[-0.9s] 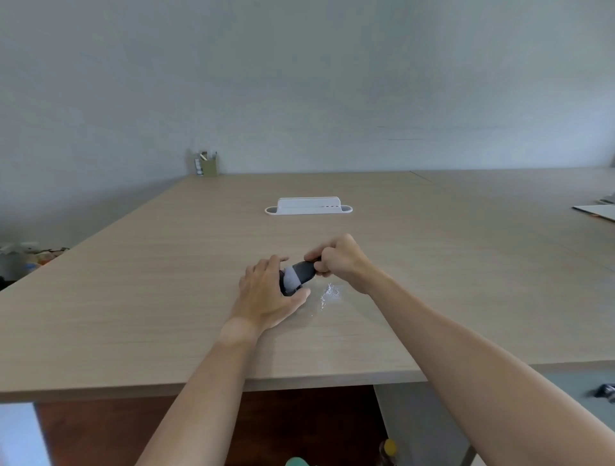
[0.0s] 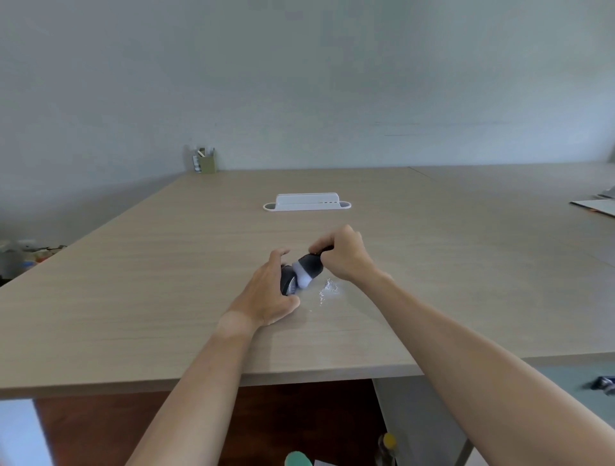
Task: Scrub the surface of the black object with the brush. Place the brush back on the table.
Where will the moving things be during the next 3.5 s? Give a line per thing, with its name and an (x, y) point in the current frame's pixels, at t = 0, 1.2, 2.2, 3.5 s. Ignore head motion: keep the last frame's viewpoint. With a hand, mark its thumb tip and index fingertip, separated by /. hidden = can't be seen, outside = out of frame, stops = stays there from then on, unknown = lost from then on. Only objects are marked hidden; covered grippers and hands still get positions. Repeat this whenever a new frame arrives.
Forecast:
black-handled brush with pale bristles: (309, 265) (307, 260) (319, 246) (345, 275)
black computer mouse: (286, 280) (285, 279) (290, 278) (306, 280)
left hand: (292, 296)/(290, 252) (295, 287)/(284, 245) (295, 287)/(289, 263) (316, 289)/(301, 263)
right hand: (331, 257)/(311, 252) (331, 253)/(312, 246) (336, 248)/(329, 252) (339, 285)/(343, 296)

